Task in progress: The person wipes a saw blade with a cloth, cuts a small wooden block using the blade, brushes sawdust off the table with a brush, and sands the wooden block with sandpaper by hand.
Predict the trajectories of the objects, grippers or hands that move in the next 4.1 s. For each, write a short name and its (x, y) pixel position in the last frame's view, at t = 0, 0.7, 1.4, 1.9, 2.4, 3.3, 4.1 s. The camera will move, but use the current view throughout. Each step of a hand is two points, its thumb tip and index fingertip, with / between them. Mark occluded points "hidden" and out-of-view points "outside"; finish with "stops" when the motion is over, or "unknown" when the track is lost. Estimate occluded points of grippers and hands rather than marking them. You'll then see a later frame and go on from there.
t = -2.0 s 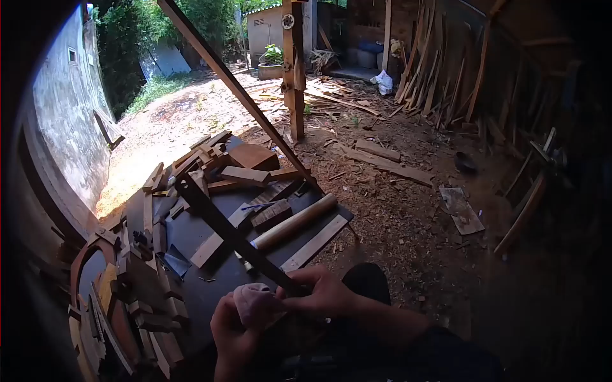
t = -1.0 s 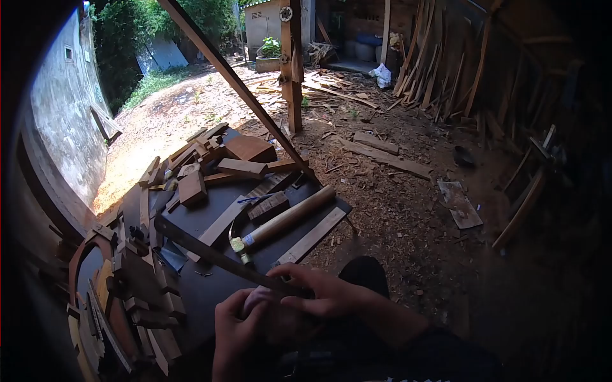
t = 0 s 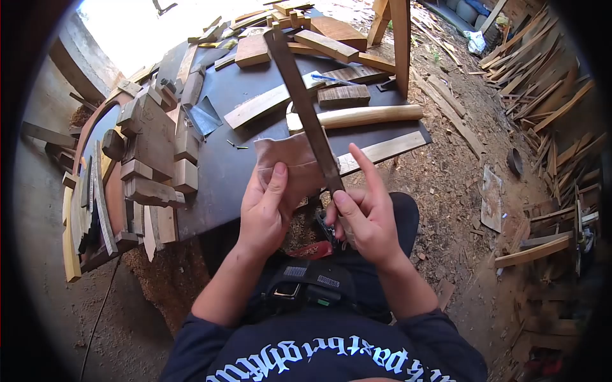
dark metal saw blade: (308, 115) (265, 137) (278, 174) (315, 148) (258, 182) (370, 162) (358, 152)
pinkish cloth: (292, 167) (282, 179) (303, 213) (333, 192) (311, 196) (382, 196) (366, 184)
left hand: (277, 163)/(293, 144) (296, 175)/(298, 159) (307, 223)/(310, 190) (325, 207)/(330, 187) (302, 194)/(303, 177) (346, 170)/(341, 150) (347, 157)/(346, 152)
right hand: (338, 195)/(348, 153) (338, 205)/(318, 185) (334, 237)/(334, 224) (340, 215)/(340, 180) (332, 216)/(321, 186) (385, 215)/(391, 178) (362, 197)/(373, 176)

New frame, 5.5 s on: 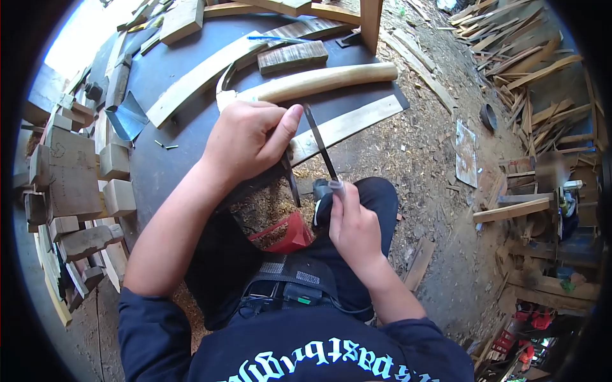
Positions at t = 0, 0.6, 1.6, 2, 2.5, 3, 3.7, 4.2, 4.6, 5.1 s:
dark metal saw blade: (322, 148) (323, 157) (323, 151) (306, 121) (319, 144) (316, 143) (307, 132) (331, 167) (331, 169) (313, 140)
pinkish cloth: (337, 188) (335, 194) (340, 189) (324, 158) (333, 183) (329, 182) (325, 165) (348, 203) (350, 203) (330, 172)
right hand: (333, 198)/(337, 185) (331, 192)/(333, 177) (337, 202)/(341, 186) (323, 176)/(330, 162) (327, 189)/(330, 173) (328, 190)/(331, 177) (337, 187)/(339, 172) (345, 218)/(356, 205) (349, 218)/(358, 207) (333, 190)/(343, 181)

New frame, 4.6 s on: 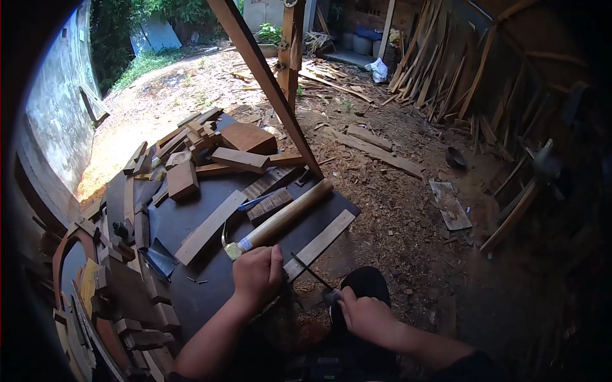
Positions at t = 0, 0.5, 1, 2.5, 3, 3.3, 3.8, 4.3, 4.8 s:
dark metal saw blade: (317, 276) (298, 261) (311, 269) (314, 274) (301, 262) (310, 272) (298, 260) (314, 274) (294, 255)
pinkish cloth: (338, 294) (316, 278) (331, 288) (336, 294) (320, 281) (330, 289) (317, 278) (336, 294) (312, 273)
left hand: (277, 247)/(273, 264) (278, 248)/(274, 265) (276, 247)/(272, 264) (273, 246)/(270, 237) (274, 244)/(273, 235) (274, 244)/(272, 234) (269, 246)/(267, 231) (267, 245)/(265, 230) (265, 241)/(266, 227)
right hand: (339, 304)/(345, 295) (322, 289)/(327, 281) (335, 297)/(340, 291) (337, 303)/(344, 296) (323, 289)/(331, 286) (332, 300)/(338, 293) (321, 291)/(328, 284) (340, 304)/(346, 297) (318, 282)/(323, 275)

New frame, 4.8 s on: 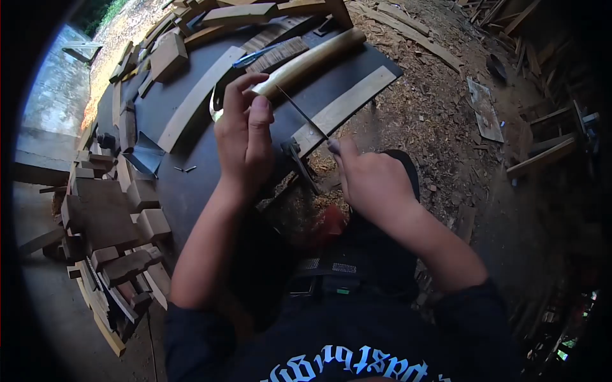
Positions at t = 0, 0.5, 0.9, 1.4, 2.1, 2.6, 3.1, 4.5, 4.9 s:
dark metal saw blade: (309, 120) (333, 142) (324, 127) (318, 126) (335, 135) (311, 114) (335, 131) (430, 140) (394, 134)
pinkish cloth: (334, 147) (359, 174) (348, 163) (342, 157) (363, 170) (339, 141) (362, 163) (428, 179) (397, 163)
left hand: (260, 96)/(264, 78) (237, 102)/(248, 79) (228, 104)/(237, 76) (243, 112)/(246, 78) (214, 108)/(213, 80) (236, 99)/(242, 79) (214, 98)/(220, 76) (223, 89)/(224, 86) (138, 82)/(135, 84)
right hand: (341, 161)/(348, 152) (358, 183)/(362, 169) (346, 172)/(349, 161) (344, 170)/(346, 160) (360, 177)/(367, 168) (346, 158)/(350, 148) (358, 173)/(366, 166) (420, 183)/(417, 184) (390, 165)/(388, 167)

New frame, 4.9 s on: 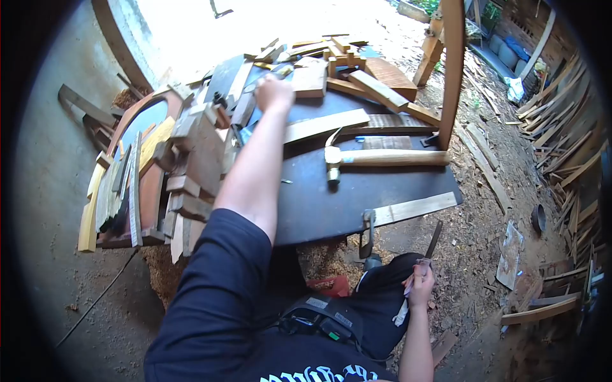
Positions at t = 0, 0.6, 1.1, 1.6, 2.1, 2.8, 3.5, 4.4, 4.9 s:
yellow-handled paintbrush: (273, 68) (291, 57) (293, 53) (324, 68) (422, 176) (346, 185) (370, 196) (417, 194) (417, 192)
left hand: (279, 82)/(273, 80) (281, 70)/(276, 72) (282, 56)/(279, 52) (309, 55)/(303, 56) (410, 156)/(393, 133) (360, 209)/(360, 205) (354, 189)/(343, 146) (422, 184)/(406, 180) (426, 173)/(408, 173)

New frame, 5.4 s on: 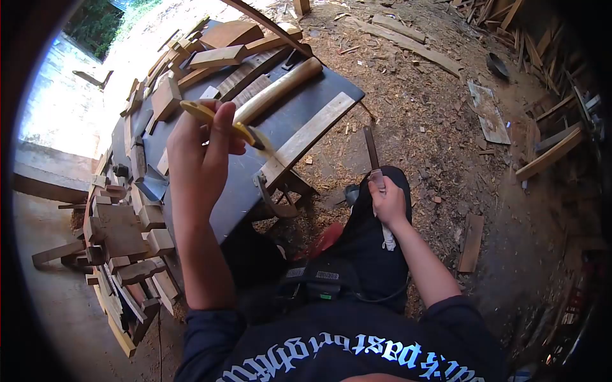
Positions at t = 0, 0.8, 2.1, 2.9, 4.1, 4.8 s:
yellow-handled paintbrush: (234, 128) (279, 105) (351, 70) (321, 68) (252, 168) (215, 168)
left hand: (231, 107)/(227, 116) (294, 102)/(280, 111) (360, 65)/(352, 67) (341, 70)/(322, 71) (260, 107)/(243, 118) (199, 147)/(201, 163)

